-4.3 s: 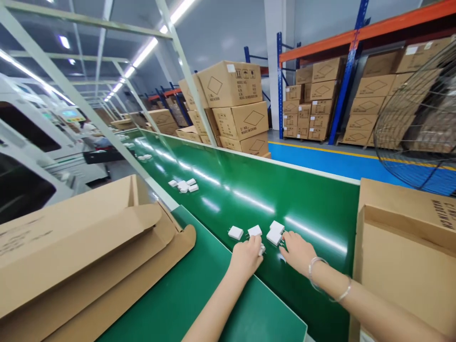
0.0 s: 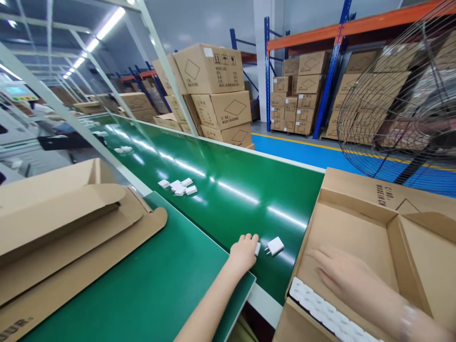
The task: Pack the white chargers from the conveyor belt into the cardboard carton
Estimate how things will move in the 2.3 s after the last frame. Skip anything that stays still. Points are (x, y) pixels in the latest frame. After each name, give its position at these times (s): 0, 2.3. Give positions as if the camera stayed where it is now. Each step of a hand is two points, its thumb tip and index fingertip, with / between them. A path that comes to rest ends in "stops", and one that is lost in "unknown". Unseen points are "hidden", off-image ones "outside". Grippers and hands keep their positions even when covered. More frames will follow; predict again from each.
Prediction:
shallow open cardboard carton: (349, 261) (356, 277)
left hand: (247, 254)/(258, 243) (315, 274)/(313, 271)
right hand: (328, 268)/(309, 260) outside

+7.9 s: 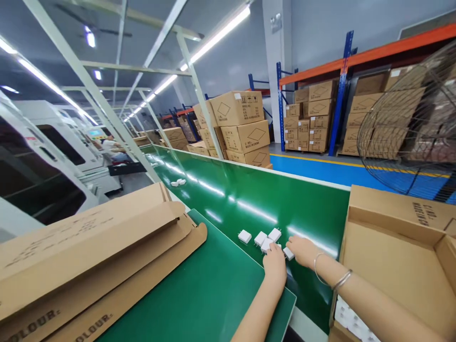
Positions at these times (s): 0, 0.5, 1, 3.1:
pair of white chargers: (267, 246) (276, 242) hidden hidden
pair of white chargers: (288, 253) (286, 242) (284, 233) (396, 312)
left hand: (278, 255)/(278, 249) (279, 251)/(276, 240) (277, 250)/(276, 245) (376, 329)/(377, 318)
right hand: (288, 254)/(288, 249) (294, 257)/(294, 253) (288, 239)/(288, 234) (401, 335)/(387, 320)

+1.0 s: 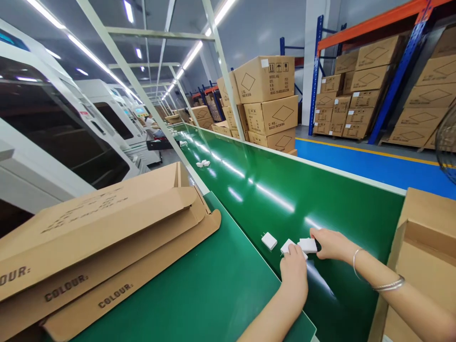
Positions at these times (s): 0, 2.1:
pair of white chargers: (308, 245) outside
left hand: (295, 260)/(295, 253) outside
right hand: (311, 249)/(311, 242) outside

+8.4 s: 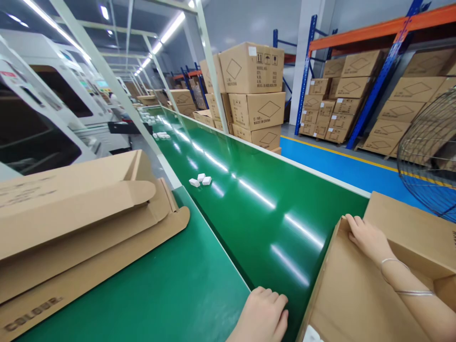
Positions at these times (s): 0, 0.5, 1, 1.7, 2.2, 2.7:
left hand: (282, 312)/(285, 311) (285, 300)/(283, 298) (286, 301)/(283, 303) (282, 307)/(283, 311) (283, 307)/(284, 314) (282, 302)/(285, 310)

